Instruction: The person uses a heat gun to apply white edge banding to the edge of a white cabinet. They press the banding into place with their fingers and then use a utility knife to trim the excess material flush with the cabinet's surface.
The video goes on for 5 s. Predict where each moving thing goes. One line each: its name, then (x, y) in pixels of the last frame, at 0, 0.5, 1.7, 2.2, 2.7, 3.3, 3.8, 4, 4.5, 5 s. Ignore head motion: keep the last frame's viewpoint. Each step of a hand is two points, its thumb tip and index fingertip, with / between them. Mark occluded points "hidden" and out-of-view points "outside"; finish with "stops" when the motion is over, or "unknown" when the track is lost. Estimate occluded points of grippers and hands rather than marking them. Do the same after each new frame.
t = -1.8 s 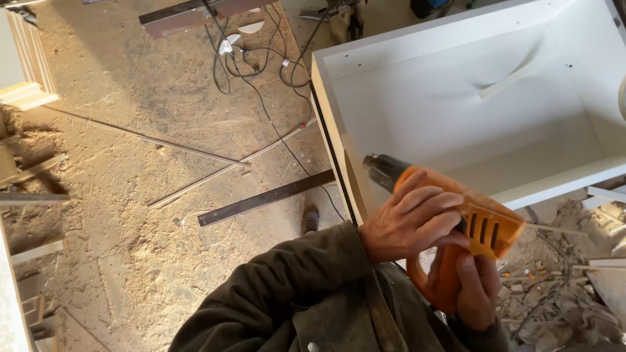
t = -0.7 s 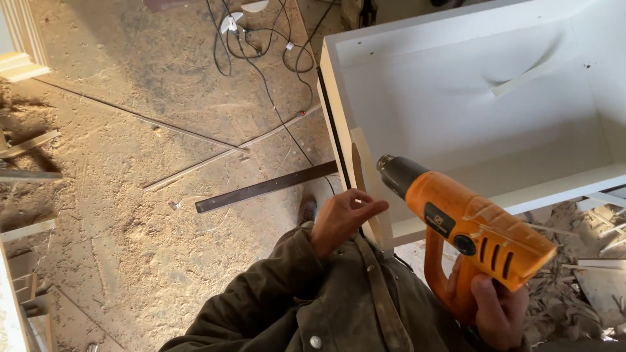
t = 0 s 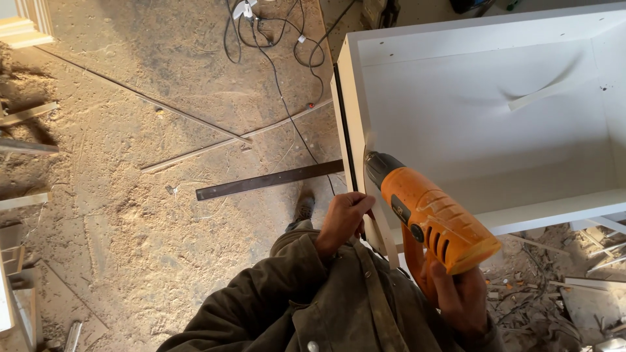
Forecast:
orange heat gun: (428, 215) (427, 219) (421, 218) (423, 215) (434, 212) (433, 217) (432, 214) (431, 214) (442, 217) (449, 216)
white edge banding strip: (373, 198) (369, 200) (377, 200) (376, 197) (372, 204) (374, 209) (375, 205) (374, 205) (372, 206) (375, 212)
right hand: (437, 261)/(432, 270) (437, 268)/(440, 255) (427, 270)/(436, 253) (429, 267)/(436, 250) (441, 265)/(445, 251) (437, 269)/(443, 255) (436, 267)/(440, 255) (436, 269)/(441, 256) (453, 263)/(452, 265) (462, 262)/(463, 263)

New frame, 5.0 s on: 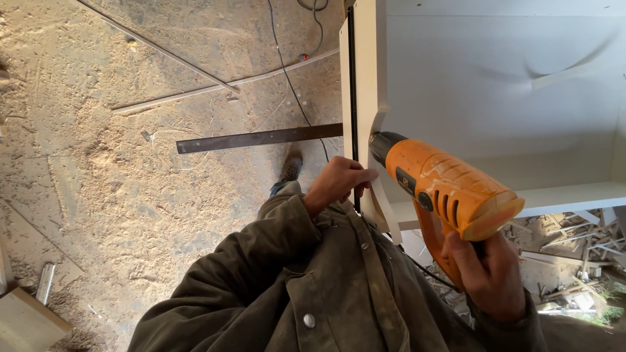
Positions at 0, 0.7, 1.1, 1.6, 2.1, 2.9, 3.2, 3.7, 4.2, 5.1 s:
orange heat gun: (445, 188) (448, 178) (453, 167) (455, 153) (453, 143) (448, 83) (456, 86) (463, 91) (419, 84) (424, 49)
white edge banding strip: (375, 174) (370, 167) (371, 170) (372, 163) (369, 150) (377, 115) (379, 120) (359, 124) (335, 124) (315, 137)
left hand: (375, 171)/(365, 188) (395, 254)/(413, 213) (393, 254)/(406, 229) (391, 234)/(396, 222) (391, 229)/(389, 212) (376, 200)/(390, 180) (378, 202)/(393, 181) (382, 205)/(370, 211) (350, 192)/(361, 204) (351, 196)/(366, 206)
right hand: (454, 235)/(455, 236) (469, 218)/(466, 220) (476, 205)/(472, 205) (481, 190)/(483, 195) (487, 168)/(486, 167) (487, 89)/(493, 104) (487, 80)/(493, 93) (513, 83)/(519, 100) (464, 76)/(468, 90) (470, 31)/(478, 48)

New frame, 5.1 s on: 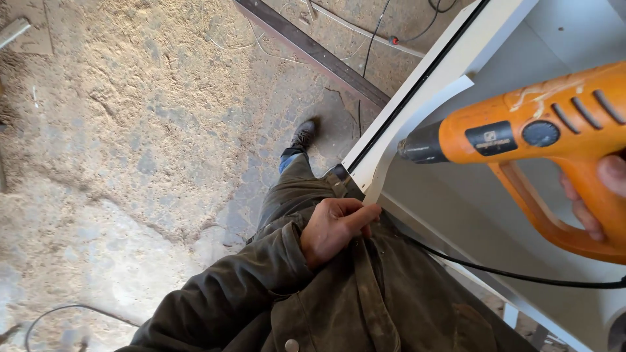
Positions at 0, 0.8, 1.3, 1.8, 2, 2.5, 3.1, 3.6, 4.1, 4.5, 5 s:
orange heat gun: (533, 137) (505, 157) (499, 151) (500, 152) (500, 141) (496, 161) (504, 183) (509, 178) (501, 178) (498, 169) (489, 179)
left hand: (374, 208)/(375, 225) (370, 208)/(375, 219) (367, 203)/(375, 217) (372, 209)/(377, 218) (376, 216)/(376, 225) (357, 217)/(357, 222) (351, 205)/(352, 210) (343, 197)/(346, 204) (346, 198)/(346, 191) (352, 198)/(356, 181) (351, 163)/(354, 156)
right hand: (592, 161)/(571, 175) (568, 188)/(538, 184) (557, 180)/(532, 182) (565, 182)/(536, 178) (557, 179)/(543, 183) (548, 212)/(532, 200) (562, 226)/(543, 214) (567, 219)/(549, 212) (561, 220)/(538, 202) (547, 216)/(531, 198) (533, 229)/(516, 202)

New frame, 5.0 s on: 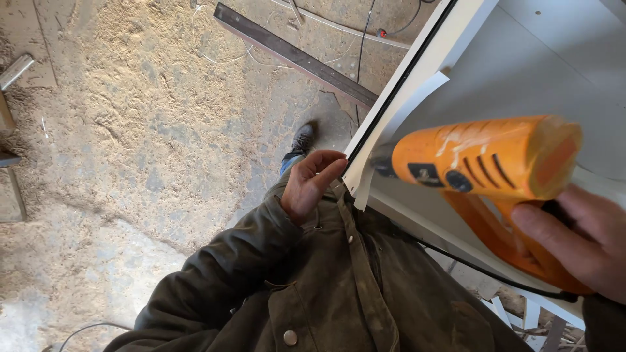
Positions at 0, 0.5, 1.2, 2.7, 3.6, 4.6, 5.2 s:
orange heat gun: (475, 170) (469, 192) (433, 231) (391, 206) (394, 222) (452, 188) (469, 156)
left hand: (340, 165)/(344, 158) (343, 161)/(346, 157) (340, 172)/(347, 171) (324, 137)/(340, 149) (334, 136)/(352, 150) (296, 119)/(322, 111) (302, 125)/(333, 117)
right hand: (523, 216)/(504, 191) (500, 243)/(505, 238) (446, 290)/(447, 279) (383, 261)/(425, 226) (391, 277)/(404, 260) (481, 238)/(481, 233) (518, 182)/(498, 185)

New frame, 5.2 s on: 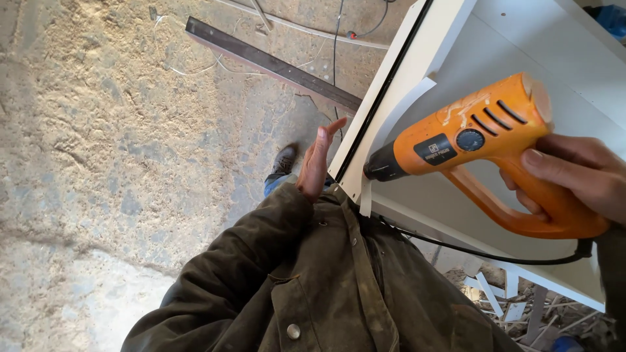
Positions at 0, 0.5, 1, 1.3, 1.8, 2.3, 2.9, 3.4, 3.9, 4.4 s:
orange heat gun: (476, 139) (476, 110) (482, 110) (478, 107) (462, 191) (417, 208) (400, 194) (389, 198) (404, 190) (387, 202)
left hand: (320, 128)/(342, 119) (320, 130)/(344, 118) (316, 129)/(340, 115) (315, 131)/(337, 116) (326, 128)/(348, 117) (334, 132)/(348, 116) stops
right hand: (526, 156)/(506, 161) (533, 116)/(510, 127) (543, 107)/(517, 123) (537, 107)/(516, 121) (510, 238)/(509, 227) (442, 257)/(450, 236) (406, 247)/(430, 214) (404, 240)/(417, 211) (405, 240)/(434, 209) (404, 246)/(415, 218)

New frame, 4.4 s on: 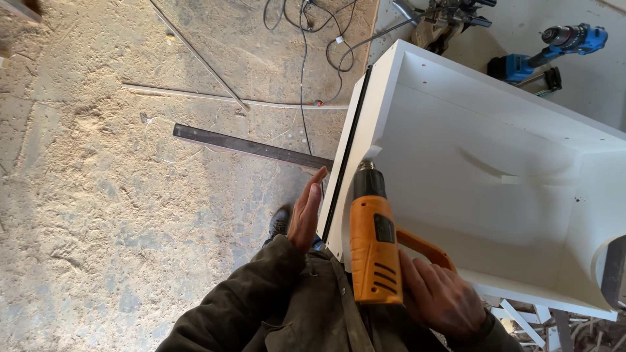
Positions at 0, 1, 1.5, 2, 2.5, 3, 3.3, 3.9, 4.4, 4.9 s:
orange heat gun: (378, 241) (439, 208) (442, 172) (432, 143) (427, 138) (448, 145) (461, 149) (481, 119) stops
left hand: (315, 186)/(324, 169) (319, 184)/(324, 163) (317, 189)/(322, 166) (307, 193)/(315, 170) (308, 192)/(318, 170) (332, 189)/(333, 178) (347, 207)/(337, 189) (337, 198)/(329, 184) (338, 218)/(341, 202) (325, 216)/(328, 204)
right hand: (405, 278)/(406, 250) (494, 218)/(486, 217) (498, 165)/(480, 173) (483, 129)/(473, 146) (477, 126)/(462, 143) unknown

